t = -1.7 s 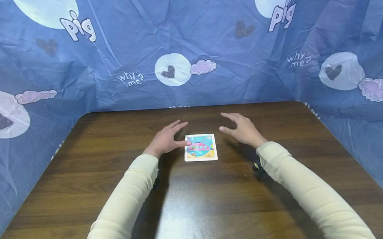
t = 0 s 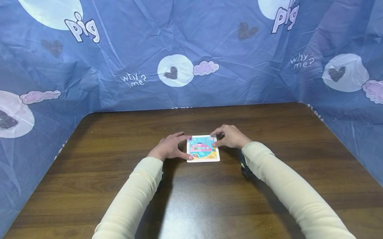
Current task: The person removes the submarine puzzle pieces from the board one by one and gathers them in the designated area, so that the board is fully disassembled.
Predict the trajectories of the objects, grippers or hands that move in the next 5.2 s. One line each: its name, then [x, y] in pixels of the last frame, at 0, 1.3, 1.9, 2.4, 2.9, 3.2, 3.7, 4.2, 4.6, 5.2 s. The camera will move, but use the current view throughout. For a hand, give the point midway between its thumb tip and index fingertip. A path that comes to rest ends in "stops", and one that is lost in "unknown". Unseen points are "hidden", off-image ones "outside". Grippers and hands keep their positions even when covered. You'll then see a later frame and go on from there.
light blue corner puzzle piece: [210, 140] [208, 140] [208, 139] [208, 139] [212, 133] [220, 130] [228, 132] stops
right hand: [209, 140] [207, 139] [207, 139] [208, 139] [211, 132] [219, 130] [226, 132] [227, 133] [227, 133] [220, 134]

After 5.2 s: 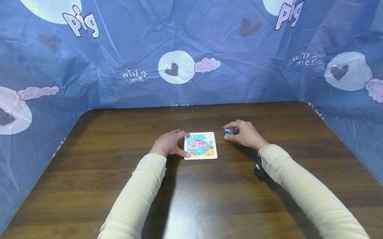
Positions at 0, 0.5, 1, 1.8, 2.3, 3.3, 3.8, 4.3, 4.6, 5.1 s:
right hand: [221, 132] [211, 140] [207, 144] [208, 145] [209, 144] [207, 140] [211, 142] [209, 145] [209, 145] [212, 142]

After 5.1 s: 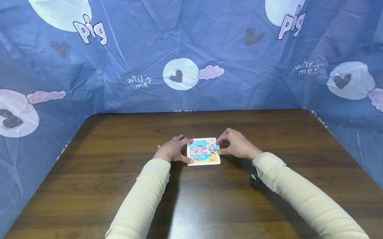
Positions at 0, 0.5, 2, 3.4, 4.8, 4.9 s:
pink and blue puzzle piece: [214, 148] [229, 140] [245, 139] stops
right hand: [215, 147] [227, 139] [244, 139] [229, 142] [209, 156] [209, 156]

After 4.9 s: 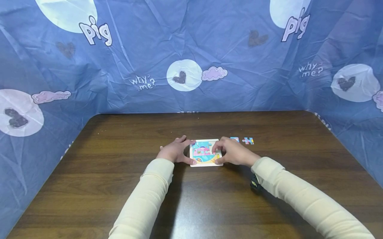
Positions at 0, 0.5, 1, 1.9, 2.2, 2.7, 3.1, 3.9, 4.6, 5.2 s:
yellow and blue corner puzzle piece: [215, 159] [216, 158] [217, 158] [218, 157] [220, 154] [231, 149] [243, 144] [262, 138] stops
right hand: [212, 157] [211, 158] [215, 157] [216, 157] [218, 155] [228, 150] [239, 144] [257, 139] stops

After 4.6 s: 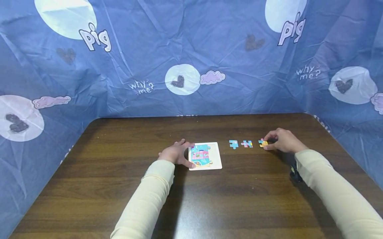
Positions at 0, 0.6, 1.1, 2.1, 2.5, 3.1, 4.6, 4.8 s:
right hand: [258, 143] [258, 144] [258, 144] [257, 144] [258, 143] [248, 138] [207, 146] [205, 148]

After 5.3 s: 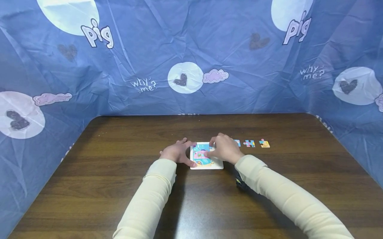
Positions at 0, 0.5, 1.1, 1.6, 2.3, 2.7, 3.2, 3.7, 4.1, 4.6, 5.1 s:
light blue edge puzzle piece with two tabs: [205, 147] [205, 147] [205, 147] [205, 147] [204, 146] [205, 142] [217, 138] [231, 142] [237, 148] [239, 154] [238, 155]
right hand: [205, 149] [206, 150] [206, 150] [204, 148] [203, 146] [204, 142] [215, 138] [228, 142] [234, 147] [236, 153] [237, 154]

